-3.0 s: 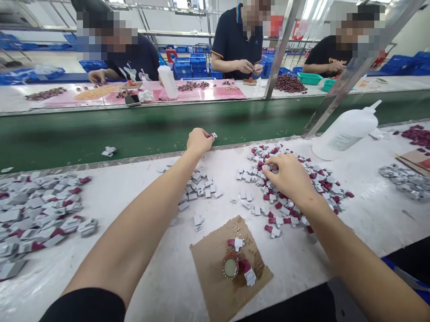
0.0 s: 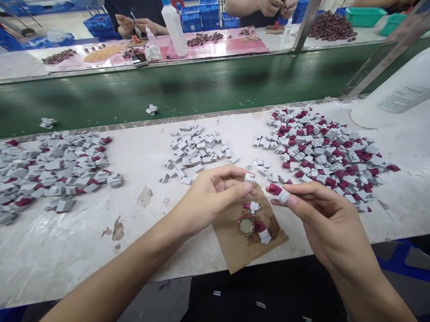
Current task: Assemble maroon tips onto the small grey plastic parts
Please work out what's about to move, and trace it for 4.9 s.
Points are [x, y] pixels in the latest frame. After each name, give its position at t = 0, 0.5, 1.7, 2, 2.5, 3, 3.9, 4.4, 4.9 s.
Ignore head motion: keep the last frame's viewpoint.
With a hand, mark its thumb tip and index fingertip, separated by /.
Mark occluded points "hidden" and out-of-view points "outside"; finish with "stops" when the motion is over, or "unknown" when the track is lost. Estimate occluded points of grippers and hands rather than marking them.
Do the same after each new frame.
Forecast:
grey and maroon plastic part: [277, 192] [283, 185] [228, 93] [216, 86] [132, 98] stops
grey and maroon plastic part: hidden hidden hidden hidden hidden hidden [261, 215] [249, 231] [290, 180]
small grey plastic cap: [250, 177] [264, 181] hidden hidden hidden hidden hidden hidden hidden
small grey plastic cap: hidden hidden hidden hidden hidden hidden [228, 171] [238, 178] [269, 177]
left hand: [260, 185]/[256, 181] [275, 189]/[271, 183] [229, 103]/[224, 103] [227, 97]/[220, 96] [264, 146]/[274, 145] [271, 144]/[274, 142] [235, 174]/[231, 168] [244, 186]/[238, 178] [278, 186]/[274, 177]
right hand: [285, 197]/[283, 190] [290, 188]/[285, 182] [289, 142]/[286, 140] [288, 141]/[287, 144] [302, 152]/[296, 152] [274, 162]/[278, 170] [273, 213]/[268, 214] [267, 234]/[257, 239] [294, 183]/[293, 172]

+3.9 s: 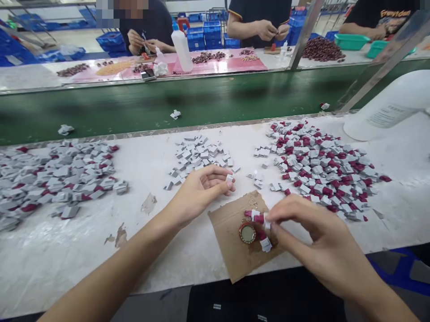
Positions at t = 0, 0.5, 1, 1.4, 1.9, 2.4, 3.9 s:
grey and maroon plastic part: [262, 219] [252, 234] [285, 189] [278, 192] [270, 161] [222, 112] [129, 114]
grey and maroon plastic part: [325, 106] [325, 106] [325, 106] [325, 106] [325, 106] hidden [262, 229]
small grey plastic cap: [230, 179] [239, 186] [268, 185] [270, 188] [260, 164] hidden hidden
left hand: [237, 182]/[232, 176] [245, 193]/[240, 186] [277, 193]/[273, 185] [279, 198]/[276, 190] [269, 170]/[267, 166] [223, 116]/[219, 114] [246, 193]/[244, 191]
right hand: [273, 220]/[268, 221] [267, 240]/[258, 244] [292, 190]/[290, 181] [282, 197]/[281, 186] [268, 170]/[263, 161] unknown

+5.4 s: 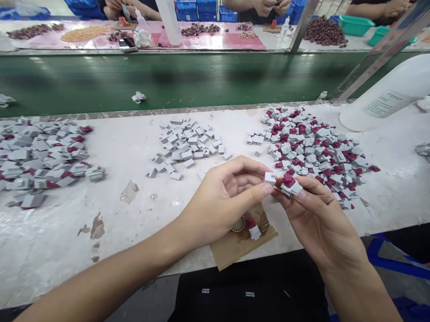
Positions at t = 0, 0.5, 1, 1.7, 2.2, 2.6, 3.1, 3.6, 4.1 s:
grey and maroon plastic part: [290, 183] [280, 185] [256, 157] [190, 94] [42, 74] stops
grey and maroon plastic part: [323, 95] [323, 95] [323, 95] [278, 90] [263, 118] [263, 187] [252, 223] [250, 221] [244, 223]
left hand: [279, 190]/[275, 176] [276, 191]/[276, 182] [253, 160]/[256, 159] [195, 85]/[186, 80] [264, 131]/[265, 130] [242, 193]/[248, 183] [204, 176]/[206, 172] [203, 156]/[207, 151] [208, 173]/[211, 172]
right hand: [294, 187]/[297, 179] [285, 189]/[286, 181] [261, 159]/[259, 152] [272, 90]/[275, 87] [259, 142]/[263, 130] [266, 199]/[271, 198] [263, 228]/[259, 226] [260, 227]/[256, 225] [257, 232]/[250, 231]

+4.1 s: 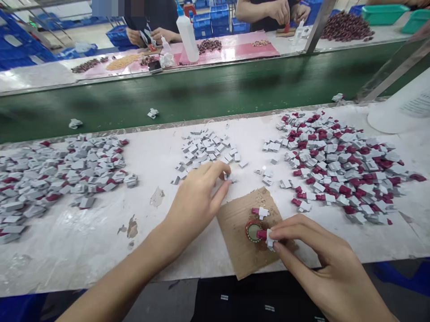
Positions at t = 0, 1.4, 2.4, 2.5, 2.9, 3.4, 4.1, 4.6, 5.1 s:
grey and maroon plastic part: [265, 235] [285, 204] [237, 93] [230, 87] [91, 108] stops
grey and maroon plastic part: [337, 98] [337, 98] [337, 98] [332, 107] [313, 142] [288, 186] [296, 192] [262, 237] [258, 234]
small grey plastic cap: [226, 176] [267, 194] hidden hidden hidden hidden hidden hidden hidden
small grey plastic cap: hidden hidden hidden hidden hidden hidden [267, 181] [240, 184] [247, 186]
left hand: [226, 180]/[229, 179] [277, 201]/[272, 194] [237, 113]/[237, 109] [232, 107]/[232, 102] [222, 120]/[223, 115] [228, 136]/[229, 136] [287, 190]/[276, 182] [252, 189]/[251, 182] [256, 191]/[253, 183]
right hand: [276, 242]/[269, 241] [293, 204]/[292, 196] [280, 107]/[278, 99] [271, 103]/[272, 98] [271, 114]/[265, 114] [281, 194]/[282, 187] [281, 201]/[285, 191] [274, 238]/[264, 237] [272, 239]/[259, 242]

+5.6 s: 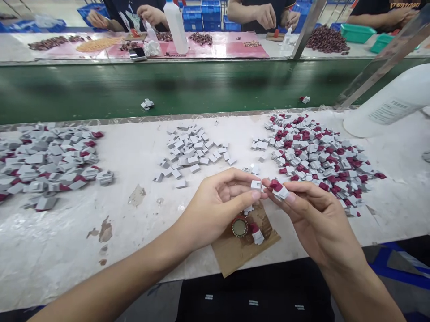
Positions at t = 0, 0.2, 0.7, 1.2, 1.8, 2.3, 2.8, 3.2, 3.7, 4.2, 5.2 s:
grey and maroon plastic part: [279, 189] [277, 191] [271, 185] [216, 94] [33, 97] stops
grey and maroon plastic part: [305, 99] [305, 99] [305, 99] [279, 98] [253, 107] [270, 177] [263, 228] [252, 231] [253, 223] [277, 196] [223, 98]
grey and maroon plastic part: hidden hidden hidden hidden hidden hidden [342, 88] [342, 88] [342, 88] [342, 88] [288, 96]
small grey plastic cap: hidden hidden hidden hidden hidden hidden [234, 162] [220, 193] [223, 202] [261, 189] hidden
left hand: [267, 192]/[263, 184] [270, 193]/[269, 186] [273, 191]/[271, 188] [217, 104]/[216, 100] [254, 118]/[251, 122] [261, 183]/[258, 183] [231, 164]/[233, 163] [224, 194]/[228, 199] [226, 205]/[229, 201] [268, 201]/[268, 193] [225, 105]/[220, 107]
right hand: [287, 192]/[286, 187] [283, 194]/[282, 189] [272, 191]/[271, 187] [279, 94]/[282, 90] [255, 127]/[257, 124] [265, 190]/[262, 183] [269, 234]/[260, 232] [260, 237]/[249, 234] [265, 227]/[259, 224] [284, 198]/[284, 192] [287, 106]/[284, 100]

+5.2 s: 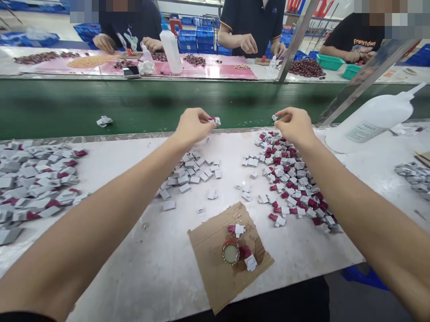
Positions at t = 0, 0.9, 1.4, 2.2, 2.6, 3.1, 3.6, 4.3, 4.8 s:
grey and maroon plastic part: [215, 120] [149, 134] stops
grey and maroon plastic part: [275, 117] [246, 183] [263, 253] [239, 273] [237, 270] [271, 225] [264, 229] [236, 274] [265, 225]
small grey plastic cap: hidden hidden hidden [202, 196] [201, 203] [249, 206] [243, 201] [228, 203] [245, 209]
left hand: [218, 125]/[212, 126] [248, 183]/[251, 181] [198, 187]/[204, 177] [201, 198]/[206, 197] [199, 204]/[204, 204] [256, 214]/[255, 206] [248, 207]/[246, 200] [234, 208]/[232, 200] [252, 217]/[251, 207]
right hand: [276, 125]/[272, 119] [250, 192]/[246, 179] [269, 249]/[264, 243] [253, 268]/[239, 271] [251, 268]/[237, 271] [278, 220]/[276, 212] [270, 226]/[265, 220] [249, 262]/[238, 267] [276, 221]/[273, 213]

